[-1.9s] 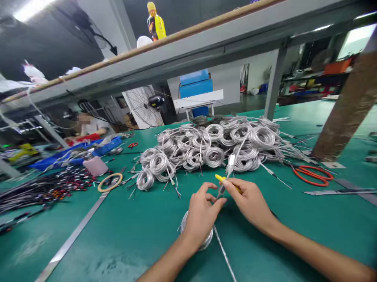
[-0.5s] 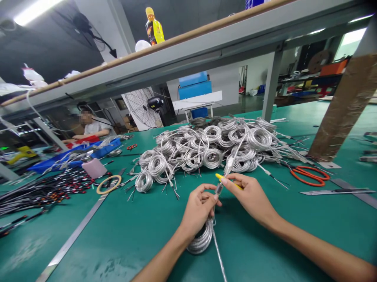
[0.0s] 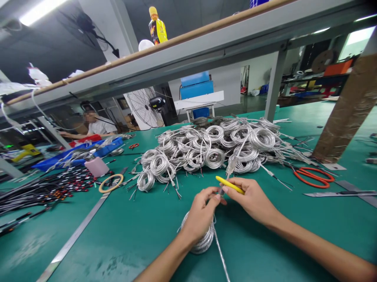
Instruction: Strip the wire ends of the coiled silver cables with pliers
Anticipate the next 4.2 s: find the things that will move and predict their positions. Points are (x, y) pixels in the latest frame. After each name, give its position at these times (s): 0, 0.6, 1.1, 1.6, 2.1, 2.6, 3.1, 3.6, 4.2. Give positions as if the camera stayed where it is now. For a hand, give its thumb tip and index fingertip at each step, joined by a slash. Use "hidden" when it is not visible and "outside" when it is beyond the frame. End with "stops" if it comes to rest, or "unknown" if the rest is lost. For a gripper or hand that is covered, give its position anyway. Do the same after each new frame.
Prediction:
yellow-handled pliers: (240, 190) (236, 201) (236, 191) (235, 203) (249, 190) (256, 198) stops
coiled silver cable: (199, 236) (199, 235) (201, 236) (198, 236) (199, 233) (199, 234) (198, 234) (203, 234) (225, 177)
left hand: (221, 192)/(227, 192) (221, 195)/(217, 191) (224, 197)/(222, 196) (216, 196)/(216, 196) (212, 189)/(208, 187) (217, 194)/(218, 196) (218, 196)/(221, 192) (216, 187)/(217, 180) (182, 179)/(191, 168)
right hand: (224, 188)/(225, 195) (222, 194)/(216, 181) (224, 186)/(218, 188) (218, 198)/(215, 185) (226, 189)/(221, 189) (224, 200)/(222, 202) (220, 208)/(216, 209) (209, 228)/(222, 233) (230, 168)/(227, 178)

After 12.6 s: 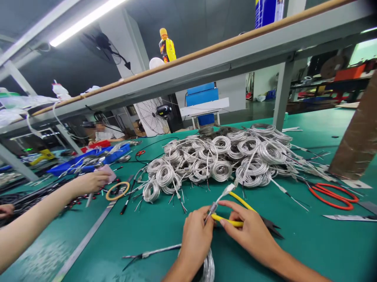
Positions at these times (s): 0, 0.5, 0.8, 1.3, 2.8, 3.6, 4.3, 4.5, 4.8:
yellow-handled pliers: (247, 217) (244, 213) (239, 213) (242, 211) (243, 212) (244, 210) (244, 207) (244, 212) (243, 205)
coiled silver cable: hidden (202, 269) (204, 268) (204, 268) (205, 271) (205, 274) (205, 273) (206, 273) (206, 276)
right hand: (223, 218)/(218, 205) (222, 207)/(222, 205) (220, 203)/(218, 195) (220, 209)/(216, 195) (222, 207)/(218, 199) (224, 205)/(219, 197) (224, 200)/(220, 203) (221, 211)/(218, 198) (224, 197)/(222, 207)

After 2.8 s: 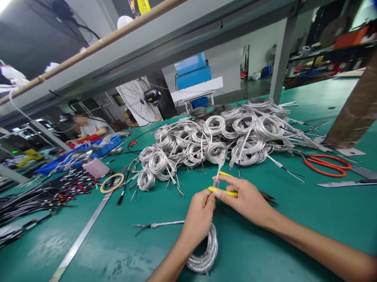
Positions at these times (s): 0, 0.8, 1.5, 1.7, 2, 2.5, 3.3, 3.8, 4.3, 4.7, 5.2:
left hand: (218, 191)/(219, 204) (216, 191)/(221, 199) (223, 188)/(225, 197) (220, 187)/(220, 201) (223, 190)/(227, 193) (223, 192)/(227, 190) (216, 192)/(223, 190) (224, 196)/(228, 187) (222, 193)/(226, 187) (222, 190)/(227, 193) (228, 194)/(231, 194)
right hand: (216, 188)/(213, 181) (218, 186)/(213, 179) (219, 181)/(215, 184) (215, 192)/(213, 180) (218, 178)/(217, 188) (220, 178)/(219, 190) (221, 192)/(215, 181) (225, 200)/(214, 181) (224, 198)/(214, 182) (224, 197)/(215, 184) (224, 183)/(217, 189)

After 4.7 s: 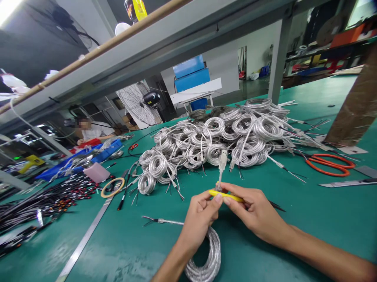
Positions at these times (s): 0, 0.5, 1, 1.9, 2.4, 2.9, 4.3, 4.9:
coiled silver cable: (204, 254) (205, 255) (205, 257) (193, 244) (191, 246) (200, 252) (205, 255) (204, 255)
left hand: (223, 193)/(228, 195) (229, 197)/(232, 197) (230, 198)/(232, 196) (227, 207)/(225, 200) (219, 209)/(229, 209) (218, 204)/(225, 217) (219, 195)/(217, 214) (222, 193)/(224, 209)
right hand: (225, 200)/(215, 187) (225, 186)/(217, 192) (224, 188)/(217, 192) unknown

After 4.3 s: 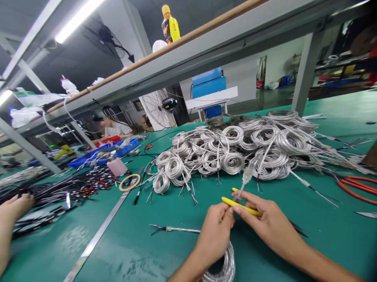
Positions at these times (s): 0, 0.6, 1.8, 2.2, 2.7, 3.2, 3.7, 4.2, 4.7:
yellow-handled pliers: (257, 211) (257, 215) (263, 207) (263, 207) (259, 216) (260, 216) (266, 212) hidden hidden
coiled silver cable: (220, 263) (219, 263) (221, 261) (218, 260) (217, 259) (220, 263) (213, 258) (206, 247) (217, 261)
left hand: (236, 203)/(234, 223) (241, 202)/(241, 219) (239, 211)/(239, 203) (242, 206)/(257, 221) (234, 203)/(243, 215) (237, 204)/(242, 219) (239, 212)/(248, 221) (249, 227)/(258, 219) (251, 224)/(254, 211)
right hand: (235, 205)/(231, 197) (236, 206)/(232, 186) (240, 200)/(249, 211) (240, 201)/(252, 213) (235, 207)/(230, 191) (239, 208)/(231, 191) (239, 211)/(237, 199) unknown

